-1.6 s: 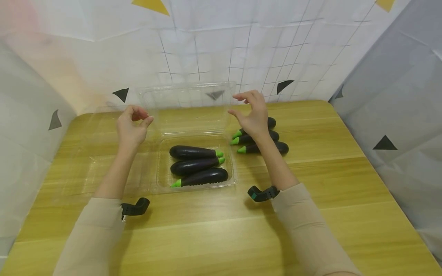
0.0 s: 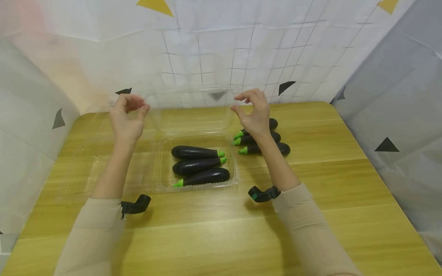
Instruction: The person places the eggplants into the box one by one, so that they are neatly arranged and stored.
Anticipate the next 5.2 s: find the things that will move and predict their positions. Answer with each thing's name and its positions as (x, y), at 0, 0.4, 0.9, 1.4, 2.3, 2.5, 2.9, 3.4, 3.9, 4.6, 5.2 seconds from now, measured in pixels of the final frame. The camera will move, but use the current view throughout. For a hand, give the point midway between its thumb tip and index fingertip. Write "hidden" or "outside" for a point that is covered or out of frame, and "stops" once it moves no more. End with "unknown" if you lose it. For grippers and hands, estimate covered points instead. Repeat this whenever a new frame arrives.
clear plastic clamshell box with three eggplants: (194, 143) (195, 143) (195, 144) (196, 148) (195, 157) (195, 158) (196, 160) (198, 162) stops
left hand: (151, 103) (149, 108) (149, 112) (150, 118) (150, 155) (154, 172) (159, 189) (162, 192) (161, 188) stops
right hand: (238, 101) (240, 101) (240, 102) (242, 107) (243, 147) (244, 162) (247, 175) (247, 179) stops

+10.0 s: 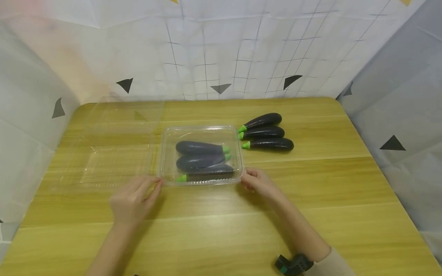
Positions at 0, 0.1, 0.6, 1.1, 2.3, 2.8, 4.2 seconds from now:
clear plastic clamshell box with three eggplants: (202, 156) (201, 155) (202, 152) (202, 152) (202, 152) (202, 151) (189, 154)
open clear plastic clamshell box: (116, 145) (116, 145) (116, 145) (116, 145) (116, 145) (115, 145) (115, 124)
left hand: (164, 178) (166, 179) (165, 179) (127, 172) (64, 187) (72, 192) (72, 164)
right hand: (246, 181) (245, 181) (247, 181) (247, 181) (246, 178) (247, 178) (231, 178)

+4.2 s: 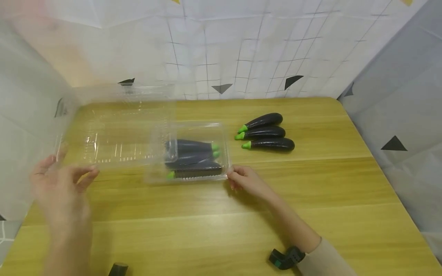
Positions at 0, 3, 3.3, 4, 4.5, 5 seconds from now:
clear plastic clamshell box with three eggplants: (191, 153) hidden (119, 152) stops
open clear plastic clamshell box: (117, 123) (209, 143) (212, 143) (214, 144) (214, 145) (210, 143)
left hand: (74, 162) (174, 169) (170, 170) (146, 170) (150, 169) (154, 170)

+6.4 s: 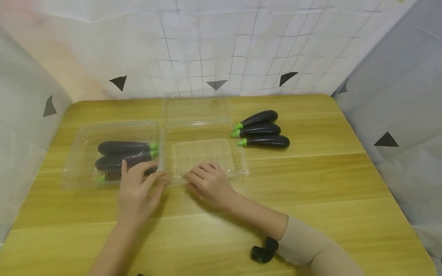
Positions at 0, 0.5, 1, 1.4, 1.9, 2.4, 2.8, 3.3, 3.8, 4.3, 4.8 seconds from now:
left hand: (170, 177) (175, 183) (176, 180) (179, 173) (181, 168) (176, 165) stops
right hand: (190, 181) (206, 180) (214, 179) (226, 173) (235, 164) (249, 152) (257, 144) (264, 142) (269, 141) (272, 143) (273, 143)

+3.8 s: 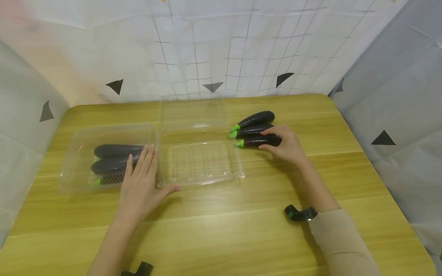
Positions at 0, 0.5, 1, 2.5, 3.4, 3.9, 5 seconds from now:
dark purple eggplant with green stem: (263, 141) (263, 143) (264, 143) (251, 134) (221, 142) (200, 160) (203, 171)
right hand: (266, 141) (269, 144) (270, 144) (259, 135) (229, 144) (210, 161) (212, 162)

